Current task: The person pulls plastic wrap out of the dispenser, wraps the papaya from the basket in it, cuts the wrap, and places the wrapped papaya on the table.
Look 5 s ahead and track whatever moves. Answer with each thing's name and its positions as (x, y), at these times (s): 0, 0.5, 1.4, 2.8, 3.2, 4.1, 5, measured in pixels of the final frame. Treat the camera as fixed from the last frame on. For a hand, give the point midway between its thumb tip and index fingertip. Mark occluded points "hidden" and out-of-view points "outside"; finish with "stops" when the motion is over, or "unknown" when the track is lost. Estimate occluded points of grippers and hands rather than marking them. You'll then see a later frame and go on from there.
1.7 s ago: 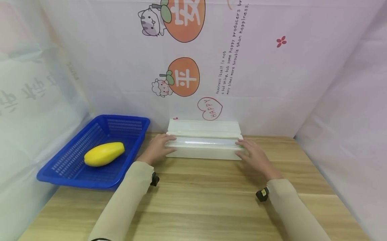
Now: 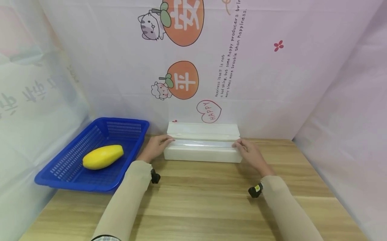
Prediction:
clear plastic wrap sheet: (203, 143) (203, 141) (204, 136) (205, 127) (205, 123) (207, 116) (209, 113)
left hand: (177, 140) (175, 135) (174, 125) (170, 108) (168, 102) (166, 88) (164, 86)
right hand: (239, 145) (241, 139) (245, 131) (253, 114) (256, 108) (263, 93) (270, 89)

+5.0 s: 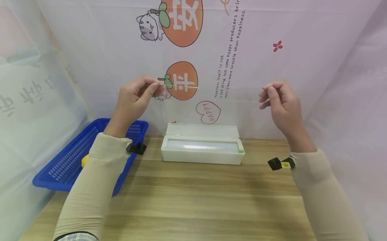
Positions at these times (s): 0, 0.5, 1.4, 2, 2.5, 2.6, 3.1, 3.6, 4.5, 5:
clear plastic wrap sheet: (208, 114) (208, 120) (209, 146) (207, 170) (205, 176) (205, 179) (204, 189) (203, 192) stops
left hand: (163, 86) (163, 99) (169, 135) (172, 171) (170, 198) (170, 203) (167, 223) (168, 224) (162, 165) (125, 139)
right hand: (270, 89) (272, 101) (262, 138) (254, 172) (255, 198) (254, 204) (253, 226) (246, 213) (243, 210) (243, 210)

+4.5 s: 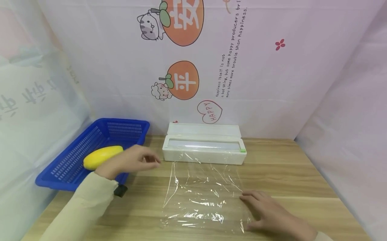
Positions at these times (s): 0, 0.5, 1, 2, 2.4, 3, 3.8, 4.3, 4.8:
yellow papaya: (102, 157) (102, 157) (104, 158) (105, 147) (114, 139) (145, 141) (193, 163) (209, 182) (212, 192)
left hand: (162, 165) (126, 138) (111, 150) (110, 144) (119, 135) (151, 138) (197, 164) (214, 182) (218, 192)

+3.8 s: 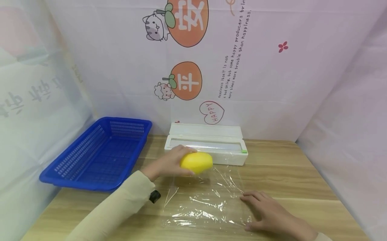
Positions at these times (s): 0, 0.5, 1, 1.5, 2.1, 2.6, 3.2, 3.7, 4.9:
yellow papaya: (195, 163) (211, 181) (214, 191) (214, 194) (214, 194) (211, 194) stops
clear plastic wrap sheet: (205, 193) (205, 193) (205, 193) (205, 193) (205, 193) (205, 193) (205, 193) (210, 195) (211, 187)
left hand: (199, 163) (216, 181) (219, 191) (219, 193) (219, 195) (210, 188) (179, 224) (176, 226) (178, 208)
right hand: (246, 212) (245, 212) (245, 212) (245, 212) (247, 213) (249, 223) (250, 237) (252, 236) (253, 216)

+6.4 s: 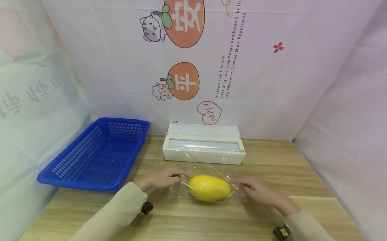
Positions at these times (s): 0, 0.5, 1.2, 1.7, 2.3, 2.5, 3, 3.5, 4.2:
yellow papaya: (209, 188) (209, 181) (209, 179) (210, 180) (210, 180) (210, 179) (209, 177) (207, 183) (206, 182)
left hand: (190, 178) (191, 172) (191, 169) (208, 177) (208, 178) (208, 178) (206, 177) (204, 181) (202, 180)
right hand: (239, 184) (235, 178) (231, 179) (230, 180) (246, 172) (235, 174) (220, 178) (219, 185) (218, 184)

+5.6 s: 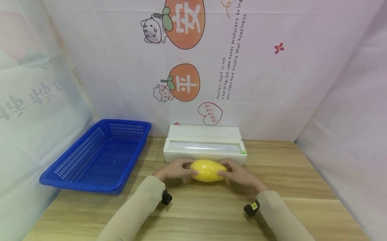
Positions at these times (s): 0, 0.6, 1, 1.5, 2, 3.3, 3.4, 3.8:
clear plastic wrap sheet: (207, 167) (207, 166) (208, 166) (207, 166) (209, 166) (211, 167) (212, 167) (217, 170)
left hand: (202, 168) (200, 165) (207, 168) (206, 167) (207, 167) (211, 167) (216, 164) (241, 153)
right hand: (222, 169) (220, 166) (221, 166) (218, 168) (230, 158) (240, 148) stops

